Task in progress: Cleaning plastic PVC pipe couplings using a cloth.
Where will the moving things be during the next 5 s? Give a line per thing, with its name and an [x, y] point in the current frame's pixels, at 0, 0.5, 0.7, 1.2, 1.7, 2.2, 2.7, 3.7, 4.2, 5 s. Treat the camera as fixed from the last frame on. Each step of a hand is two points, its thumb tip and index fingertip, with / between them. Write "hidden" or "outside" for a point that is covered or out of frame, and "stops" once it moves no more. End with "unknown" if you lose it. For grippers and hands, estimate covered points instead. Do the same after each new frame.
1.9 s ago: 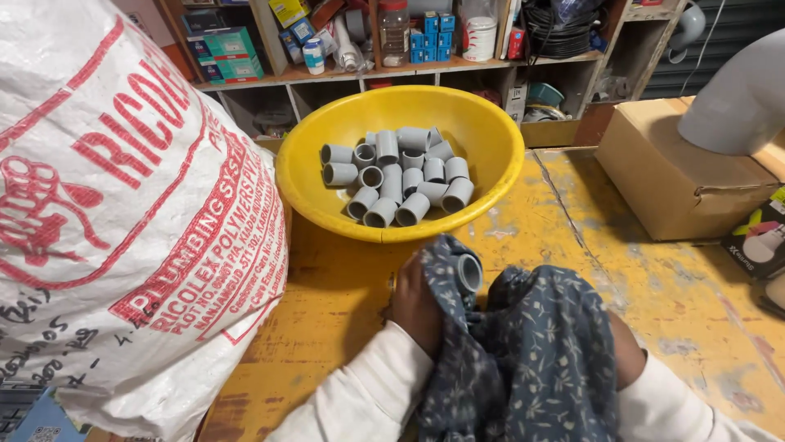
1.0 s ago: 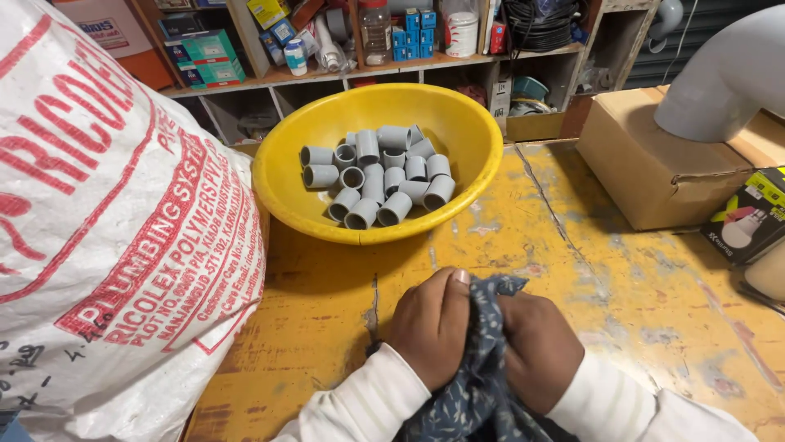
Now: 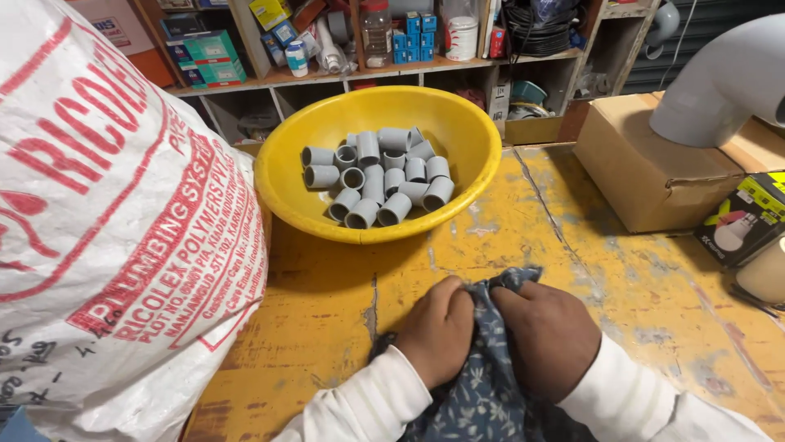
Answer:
grey PVC pipe coupling: hidden [447, 277] [451, 276] [499, 269] [459, 259] [483, 273] hidden hidden [470, 273] [486, 288]
blue floral cloth: [488, 368] [471, 351] [478, 348] [491, 342] [484, 345] [486, 342] [527, 353] [504, 337] [502, 341] [487, 362]
left hand: [466, 287]/[463, 287] [421, 287]/[412, 249] [419, 290]/[413, 253] [472, 280]/[475, 270] [442, 263]/[451, 260] [469, 285]/[472, 290] [499, 329]/[498, 320] [487, 297]/[482, 311] [444, 271]/[460, 274] [477, 290]/[461, 318]
right hand: [510, 332]/[492, 308] [493, 343]/[478, 337] [514, 314]/[497, 304] [510, 312]/[508, 270] [522, 310]/[504, 293] [510, 315]/[513, 255] [520, 291]/[501, 283] [521, 289]/[504, 274] [524, 282]/[512, 265] [513, 313]/[502, 279]

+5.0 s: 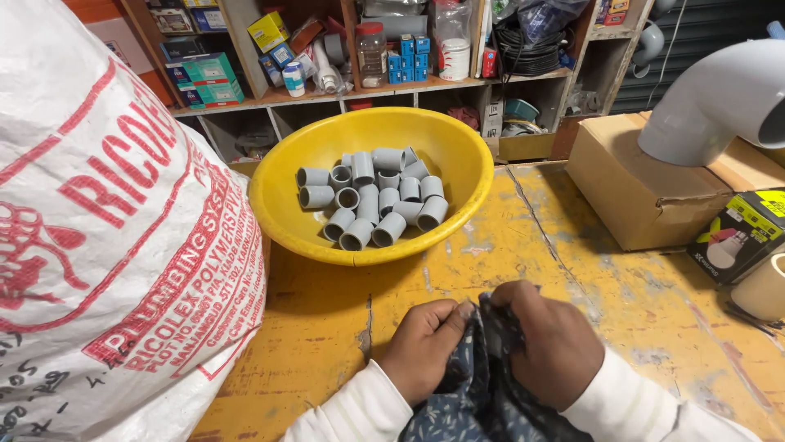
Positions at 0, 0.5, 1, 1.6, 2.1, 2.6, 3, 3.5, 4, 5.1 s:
grey PVC pipe coupling: [483, 308] [492, 317] [463, 286] [479, 305] [478, 309] [460, 282] [462, 285] [477, 293] [485, 285] [523, 270]
blue floral cloth: [485, 383] [496, 387] [496, 367] [495, 368] [489, 372] [497, 355] [494, 354] [490, 357] [495, 346] [502, 340]
left hand: [474, 310]/[458, 339] [481, 319]/[469, 339] [434, 287]/[450, 288] [456, 308]/[465, 307] [463, 305]/[463, 316] [437, 286]/[445, 286] [434, 287]/[446, 287] [463, 307]/[465, 304] [419, 276]/[433, 274] [385, 271]/[433, 269]
right hand: [510, 333]/[498, 298] [509, 327]/[492, 297] [526, 298]/[522, 272] [506, 320]/[499, 282] [506, 325]/[492, 291] [533, 287]/[538, 270] [541, 286]/[532, 265] [519, 307]/[499, 283] [529, 294]/[506, 286] [570, 275]/[560, 265]

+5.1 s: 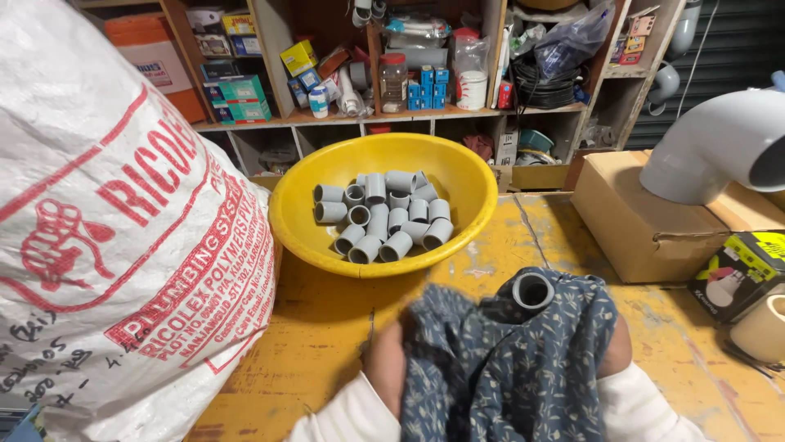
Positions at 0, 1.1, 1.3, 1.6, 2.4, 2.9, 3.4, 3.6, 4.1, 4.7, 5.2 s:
grey PVC pipe coupling: [531, 295] [498, 327] [503, 331] [478, 329] hidden hidden [461, 311] [466, 318] [471, 325] [477, 334] [483, 337]
blue floral cloth: [505, 362] [501, 370] [498, 370] [495, 372] [458, 351] [472, 358] [480, 376] [482, 374] [467, 377] [490, 373] [476, 371]
left hand: [395, 286]/[441, 287] [445, 320]/[467, 315] [461, 334]/[470, 315] [461, 340]/[473, 315] [452, 321]/[456, 315] [459, 348]/[448, 345] [440, 329]/[438, 309] [443, 332]/[442, 307] [463, 344]/[460, 335] [461, 344]/[458, 326] [469, 351]/[466, 335]
right hand: [578, 303]/[568, 292] [528, 314]/[501, 305] [537, 313]/[506, 304] [530, 322]/[510, 302] [480, 383]/[469, 331] [496, 346]/[483, 312] [507, 334]/[521, 330] [518, 325]/[516, 320] [477, 359]/[490, 335] [523, 314]/[498, 309] [476, 353]/[480, 315]

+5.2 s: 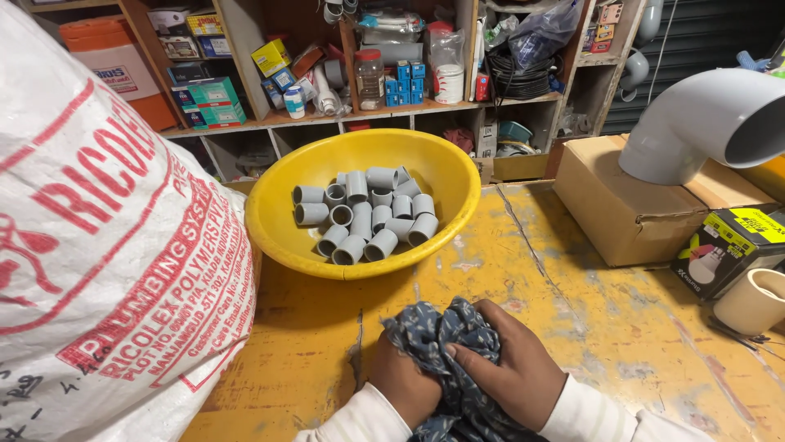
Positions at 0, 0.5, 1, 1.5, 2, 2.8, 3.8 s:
grey PVC pipe coupling: [462, 333] [469, 336] [465, 350] [464, 361] [453, 334] [454, 331] [475, 348]
blue floral cloth: [456, 368] [479, 373] [478, 364] [482, 375] [463, 374] [468, 374] [471, 379]
left hand: [449, 348]/[445, 333] [456, 359]/[447, 336] [432, 345]/[432, 317] [432, 339]/[445, 323] [426, 330]/[435, 306] [431, 328]/[441, 312] [454, 364]/[456, 330]
right hand: [455, 350]/[458, 311] [514, 323]/[500, 307] [522, 299]/[498, 300] [505, 298]/[485, 306] [477, 342]/[467, 317] [507, 352]/[483, 326] [485, 349]/[466, 338]

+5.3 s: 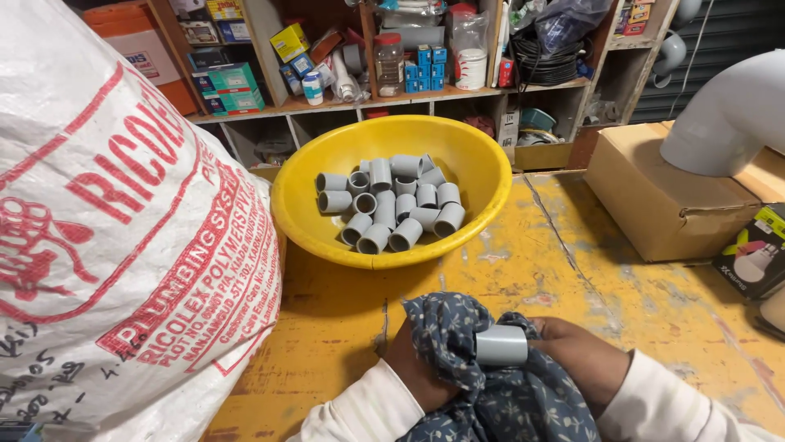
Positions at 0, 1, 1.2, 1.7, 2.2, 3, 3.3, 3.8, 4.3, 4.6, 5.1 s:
grey PVC pipe coupling: [500, 346] [507, 313] [484, 314] [480, 315] [477, 304] [488, 314] [492, 328] [515, 353] [518, 363] [517, 359] [524, 350]
blue floral cloth: [491, 381] [488, 365] [488, 369] [480, 357] [479, 367] [507, 374] [488, 375] [476, 364] [488, 373] stops
left hand: [474, 359]/[482, 328] [466, 334]/[468, 304] [463, 330]/[466, 307] [449, 322]/[454, 299] [446, 321]/[445, 298] [443, 344]/[456, 330] [453, 345]/[466, 328] [412, 284]/[440, 276] [468, 359]/[479, 329] [478, 387]/[490, 360] [437, 334]/[451, 317]
right hand: [502, 341]/[481, 342] [515, 324]/[501, 303] [511, 331]/[495, 316] [537, 313]/[517, 296] [511, 313]/[523, 300] [573, 308]/[567, 288] [478, 359]/[478, 299] [526, 381]/[520, 334] [530, 389]/[511, 352] [529, 382]/[505, 344] [524, 376]/[523, 334]

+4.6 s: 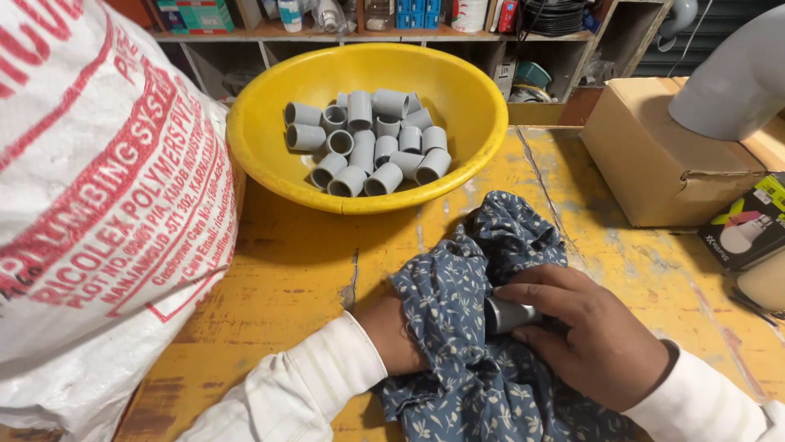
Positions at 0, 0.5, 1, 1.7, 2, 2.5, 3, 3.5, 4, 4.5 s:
grey PVC pipe coupling: [510, 313] [519, 304] [547, 307] [566, 280] [514, 325] [470, 358] [460, 360] [528, 280] [543, 305] [530, 300]
blue floral cloth: [476, 329] [477, 327] [452, 346] [478, 362] [449, 338] stops
left hand: [462, 340]/[477, 313] [423, 282]/[440, 264] [323, 386]/[354, 344] [480, 413]/[480, 314] [463, 418]/[461, 294] [462, 425]/[469, 294] [456, 429]/[469, 295] stops
right hand: [520, 338]/[498, 297] [517, 332]/[520, 287] [548, 335]/[528, 279] [578, 304]/[575, 261] [538, 366]/[511, 306] [488, 395]/[471, 333] [472, 404]/[460, 346] [553, 299]/[534, 259] [540, 337]/[532, 274] [530, 323]/[524, 274]

